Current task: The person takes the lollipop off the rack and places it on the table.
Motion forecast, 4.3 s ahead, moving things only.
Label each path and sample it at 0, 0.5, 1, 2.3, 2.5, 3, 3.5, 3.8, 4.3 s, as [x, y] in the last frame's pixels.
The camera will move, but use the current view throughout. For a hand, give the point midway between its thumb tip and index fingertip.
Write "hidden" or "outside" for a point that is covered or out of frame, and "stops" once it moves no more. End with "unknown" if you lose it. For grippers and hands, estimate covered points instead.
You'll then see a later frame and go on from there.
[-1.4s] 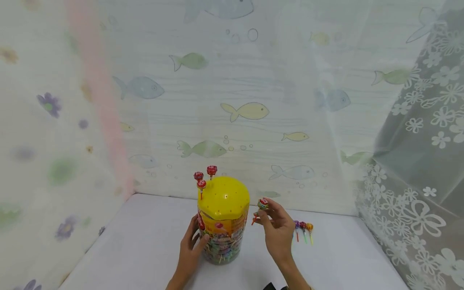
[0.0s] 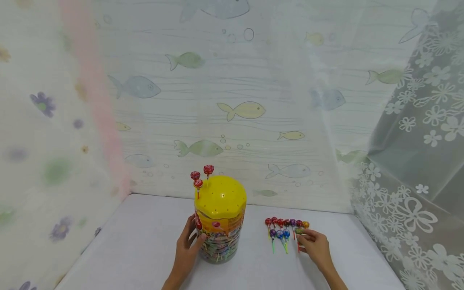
red lollipop with yellow stick: [208, 170] [208, 170] [208, 170] [208, 170] [208, 170] [207, 169] [211, 162] [219, 163] [245, 174]
right hand: [298, 234] [293, 236] [296, 233] [212, 170] [206, 169] [202, 173] [207, 167] [216, 167] [240, 178]

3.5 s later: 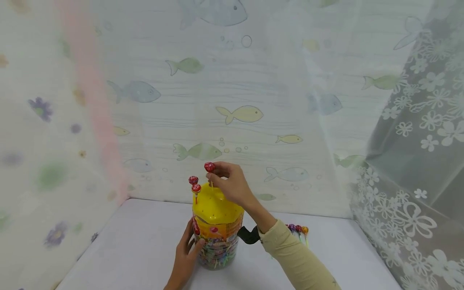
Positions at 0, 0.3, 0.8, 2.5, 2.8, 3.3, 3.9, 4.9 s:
red lollipop with yellow stick: [210, 168] [218, 168] [244, 179] [297, 237] stops
orange lollipop with red stick: [196, 189] [196, 189] [196, 189] [196, 189] [196, 189] [196, 188] [204, 176] [268, 204]
right hand: [205, 173] [214, 172] [239, 183] [290, 222] [233, 196] [195, 189] [201, 178] [264, 205]

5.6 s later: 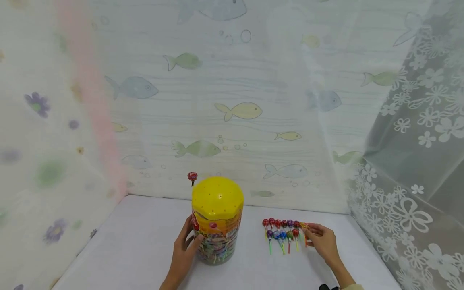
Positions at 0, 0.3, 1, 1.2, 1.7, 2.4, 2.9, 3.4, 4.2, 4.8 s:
dark red lollipop: [192, 176] [192, 176] [192, 176] [192, 176] [192, 176] [191, 175] [191, 166] [198, 168] [242, 211] [296, 228]
right hand: [303, 227] [303, 235] [293, 215] [270, 204] [211, 184] [188, 179] [187, 170] [195, 170] [237, 212] [292, 229]

